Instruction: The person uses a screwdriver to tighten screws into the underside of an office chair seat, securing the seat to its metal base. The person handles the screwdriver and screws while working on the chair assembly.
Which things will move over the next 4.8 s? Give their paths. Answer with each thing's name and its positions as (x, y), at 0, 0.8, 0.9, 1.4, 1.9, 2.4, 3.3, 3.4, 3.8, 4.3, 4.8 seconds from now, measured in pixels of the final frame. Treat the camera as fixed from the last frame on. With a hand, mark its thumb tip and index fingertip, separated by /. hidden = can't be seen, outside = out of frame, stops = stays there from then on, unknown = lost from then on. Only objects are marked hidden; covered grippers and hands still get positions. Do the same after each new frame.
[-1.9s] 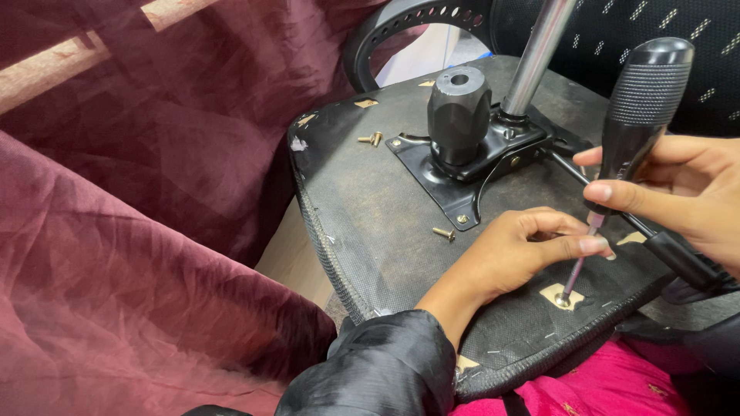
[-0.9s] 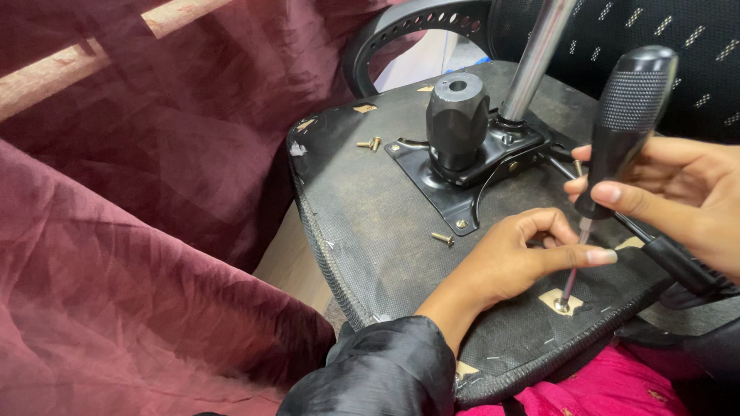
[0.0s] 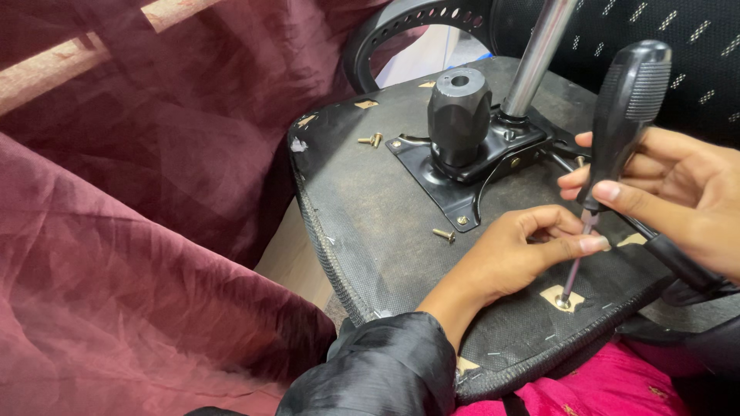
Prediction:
left hand: (596, 244)/(591, 251) (595, 251)/(584, 253) (595, 252)/(582, 254) (597, 255)/(576, 253) (595, 244)/(606, 241) (592, 246)/(594, 244) (594, 254)/(586, 251) (595, 254)/(585, 251) (595, 255)/(579, 249) (594, 247)/(607, 244) (593, 247)/(600, 247)
right hand: (604, 190)/(587, 142) (597, 200)/(588, 157) (600, 200)/(587, 155) (600, 200)/(579, 156) (598, 197)/(582, 174) (597, 197)/(579, 167) (600, 199)/(584, 161) (589, 197)/(580, 165) (598, 194)/(586, 153) (617, 180)/(596, 157) (593, 196)/(591, 159)

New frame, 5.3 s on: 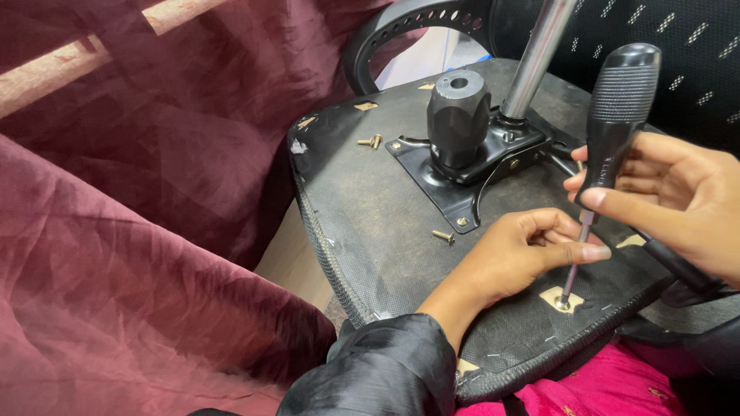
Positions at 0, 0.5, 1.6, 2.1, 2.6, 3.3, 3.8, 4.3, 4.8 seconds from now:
black-handled screwdriver: (607, 153) (603, 152) (610, 152) (609, 151) (608, 153) (624, 150) (617, 151) stops
right hand: (596, 201)/(583, 157) (593, 207)/(579, 164) (606, 188)/(585, 141) (592, 204)/(586, 160) (606, 195)/(594, 146) (594, 192)/(596, 167) (601, 194)/(591, 146) (598, 203)/(580, 156) (591, 198)/(589, 153)

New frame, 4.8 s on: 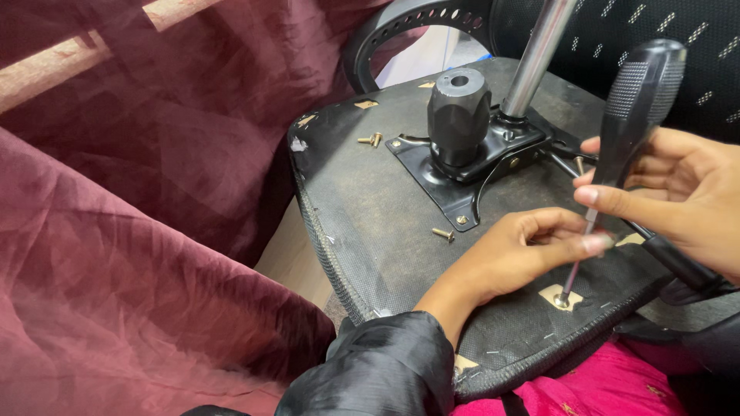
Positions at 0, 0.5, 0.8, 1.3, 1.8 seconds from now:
left hand: (596, 249)/(598, 245) (591, 254)/(591, 249) (597, 259)/(588, 257) (599, 259)/(592, 253) (597, 257)/(587, 257)

